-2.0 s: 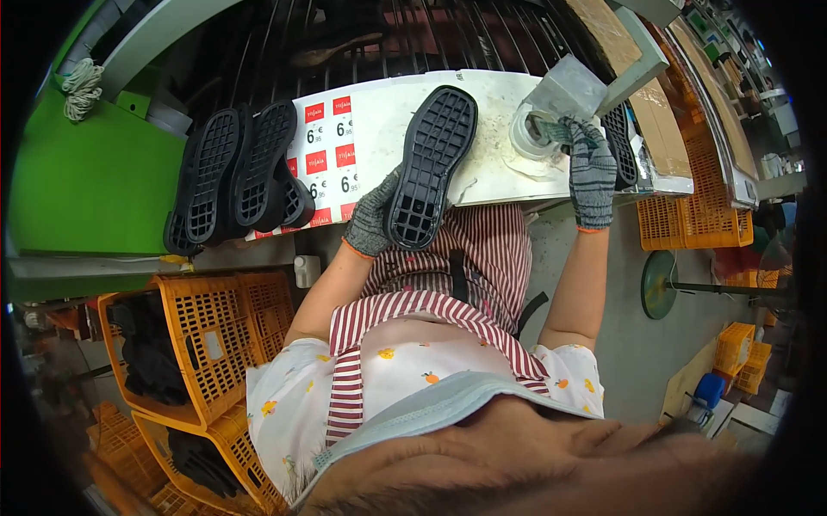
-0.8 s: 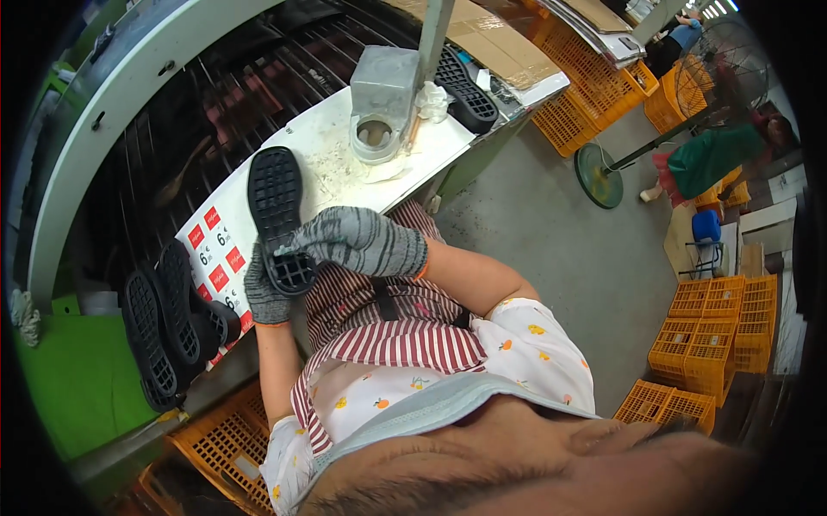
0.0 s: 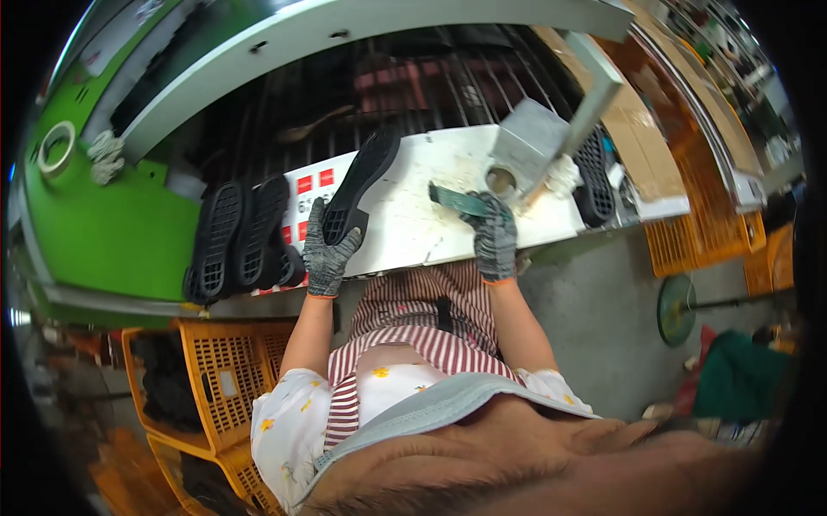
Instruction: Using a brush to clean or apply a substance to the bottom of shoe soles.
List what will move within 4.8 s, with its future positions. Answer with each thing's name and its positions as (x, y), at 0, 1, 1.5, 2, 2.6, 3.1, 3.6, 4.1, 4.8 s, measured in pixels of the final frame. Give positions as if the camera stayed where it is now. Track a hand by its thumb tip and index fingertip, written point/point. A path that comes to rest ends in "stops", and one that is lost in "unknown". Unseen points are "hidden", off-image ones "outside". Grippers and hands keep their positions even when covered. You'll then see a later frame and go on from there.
green brush: (463, 203) (451, 211) hidden hidden hidden (441, 211) (447, 218) (448, 227) (456, 226)
left hand: (358, 235)/(321, 202) (446, 108)/(461, 73) (560, 182)/(567, 170) (552, 178)/(556, 169) (541, 201)/(569, 176) (590, 261)/(614, 223) (329, 219)/(325, 201) (332, 240)/(330, 233) (336, 243)/(331, 234)
right hand: (484, 207)/(479, 195) (480, 210)/(469, 203) (459, 227)/(460, 205) (455, 219)/(453, 205) (456, 228)/(455, 211) (459, 225)/(456, 211) (473, 210)/(461, 202) (475, 207)/(460, 202) (476, 213)/(467, 203)

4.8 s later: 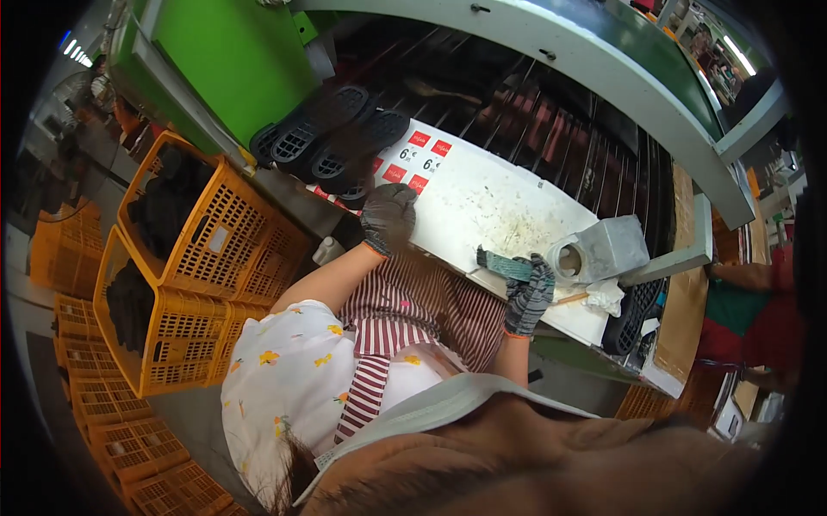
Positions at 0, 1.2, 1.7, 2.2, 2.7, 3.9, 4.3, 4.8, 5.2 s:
green brush: (509, 267) (534, 268) (537, 265) (534, 255) (578, 266) (580, 273) (585, 280) (525, 275) (463, 274)
black grid-pattern shoe sole: (317, 123) (315, 127) (350, 118) (441, 200) (440, 195) (427, 203) (416, 198) (423, 239) (419, 249)
left hand: (407, 203)/(409, 194) (317, 149)/(297, 121) (344, 148)/(333, 120) (429, 220)/(421, 182) (419, 194)/(431, 205) (407, 203)/(455, 208) (450, 253)/(465, 190) (479, 271)/(496, 245) (457, 260)/(473, 221)
right hand: (531, 269)/(530, 256) (546, 274)/(553, 262) (550, 273)/(556, 259) (548, 265)/(552, 251) (584, 289)/(600, 277) (587, 263)/(590, 271) (595, 276)/(593, 282) (549, 301)/(547, 287) (470, 294)/(477, 281)

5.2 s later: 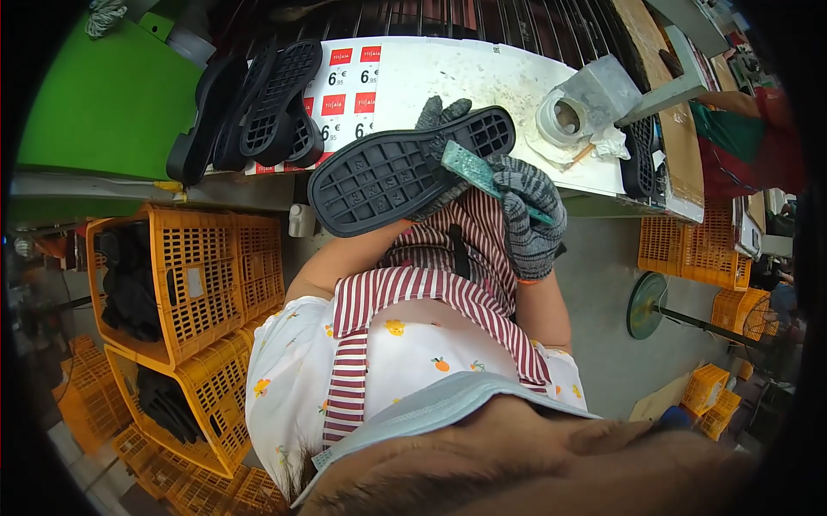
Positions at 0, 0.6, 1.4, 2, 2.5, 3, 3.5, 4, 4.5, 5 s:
green brush: (481, 175) (510, 163) (514, 160) (442, 187) (407, 201) (389, 211) (397, 204) (435, 180) (448, 181) (464, 174)
black grid-pattern shoe sole: (411, 169) (405, 182) (413, 187) (416, 179) (420, 177) (426, 176) (432, 175) (447, 190) (460, 195) (468, 200)
left hand: (465, 162)/(458, 110) (475, 174)/(480, 134) (475, 192)/(485, 156) (427, 219)/(433, 188) (457, 228)/(462, 195) (478, 216)/(481, 181) (487, 192)/(493, 158) (501, 229)/(514, 183) (506, 248)/(526, 204) (497, 263)/(523, 211)
right hand: (500, 194)/(500, 177) (524, 177)/(527, 163) (523, 174)/(527, 162) (448, 210)/(449, 194) (410, 238)/(412, 207) (404, 254)/(400, 222) (427, 226)/(421, 210) (476, 176)/(452, 164) (487, 171)/(460, 157) (498, 158)/(474, 146)

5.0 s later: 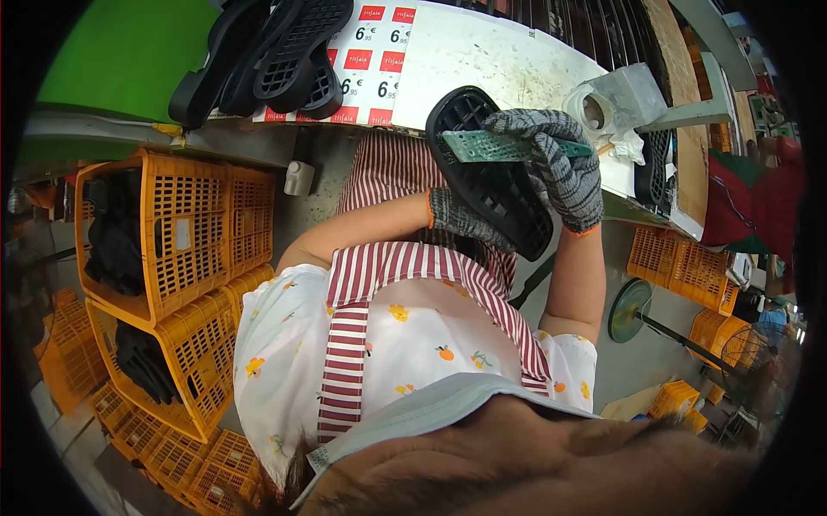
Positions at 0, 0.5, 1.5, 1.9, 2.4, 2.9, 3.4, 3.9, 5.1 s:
green brush: (500, 147) (518, 168) (615, 136) (564, 136) (559, 139) (603, 126) (553, 135) (527, 151) (514, 159)
black grid-pattern shoe sole: (488, 175) (495, 177) (478, 103) (492, 120) (503, 142) (511, 148) (502, 145) (500, 125) (503, 152)
left hand: (508, 244)/(542, 196) (508, 219)/(540, 198) (443, 107)/(473, 109) (436, 106)/(481, 124) (447, 123)/(483, 136) (461, 136)/(490, 139) (450, 129)/(480, 136) (451, 114)/(485, 128) (491, 138)/(515, 142)
right hand: (538, 138)/(514, 121) (552, 152)/(534, 141) (641, 130)/(629, 134) (611, 144)/(596, 131) (586, 145)/(584, 129) (609, 138)/(616, 133) (577, 143)/(576, 126) (549, 156)/(545, 138) (547, 139)/(529, 123)

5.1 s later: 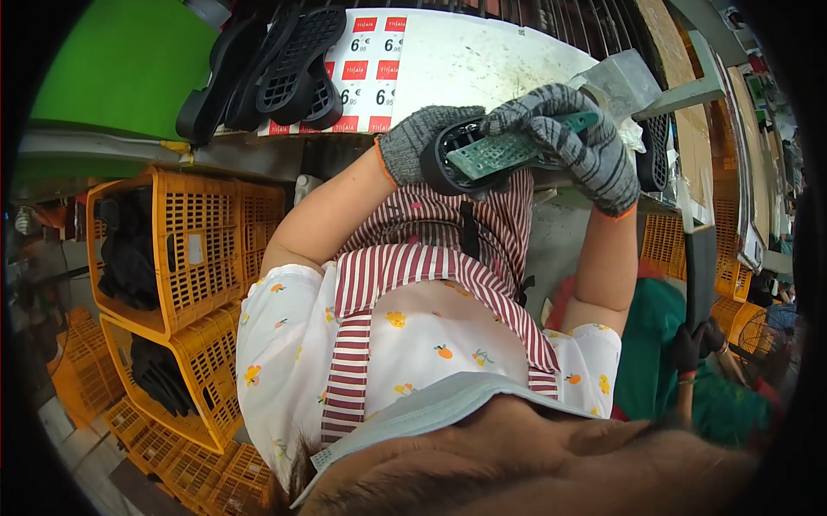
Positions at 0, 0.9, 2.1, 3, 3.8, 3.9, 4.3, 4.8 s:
green brush: (504, 151) (540, 137) (516, 123) (568, 102) (565, 106) (554, 109) (545, 112) (514, 159)
black grid-pattern shoe sole: (498, 148) (485, 161) (466, 116) (484, 140) (482, 132) (482, 130) (479, 127) (469, 115)
left hand: (483, 135)/(509, 138) (443, 159)/(470, 158) (420, 103)/(468, 112) (435, 139)/(464, 129) (452, 133)/(473, 118) (452, 135)/(472, 118) (453, 136)/(467, 113) (447, 123)/(457, 101)
right hand: (534, 128)/(515, 115) (564, 115)/(550, 112) (537, 132)/(537, 110) (576, 110)/(584, 102) (564, 107)/(570, 100) (552, 109)/(554, 105) (545, 109)/(545, 98) (517, 160)/(518, 146)

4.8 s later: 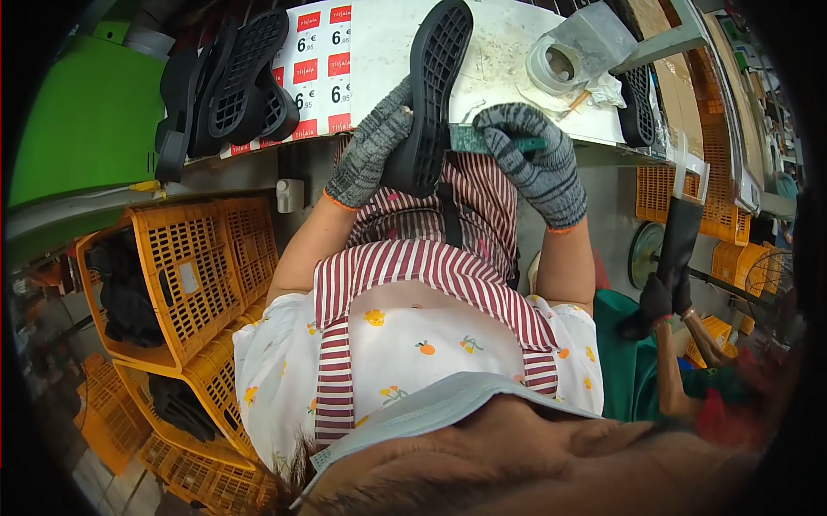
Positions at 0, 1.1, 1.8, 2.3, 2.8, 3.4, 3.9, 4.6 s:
green brush: (485, 139) (470, 143) (519, 104) (444, 104) (451, 138) (429, 104) (434, 84) (496, 77)
black grid-pattern shoe sole: (430, 98) (422, 91) (408, 90) (423, 89) (414, 91) (416, 89) (424, 86) (361, 40)
left hand: (407, 112)/(416, 85) (398, 107)/(405, 79) (356, 103)/(408, 92) (367, 103)/(413, 95) (365, 108)/(405, 95) (369, 105)/(399, 91) (377, 101)/(411, 93) (353, 57)/(323, 39)
right hand: (488, 140)/(487, 124) (478, 147)/(475, 130) (563, 108)/(551, 89) (463, 103)/(464, 86) (484, 116)/(474, 102) (451, 136)/(437, 111) (450, 116)/(440, 93) (533, 75)/(517, 63)

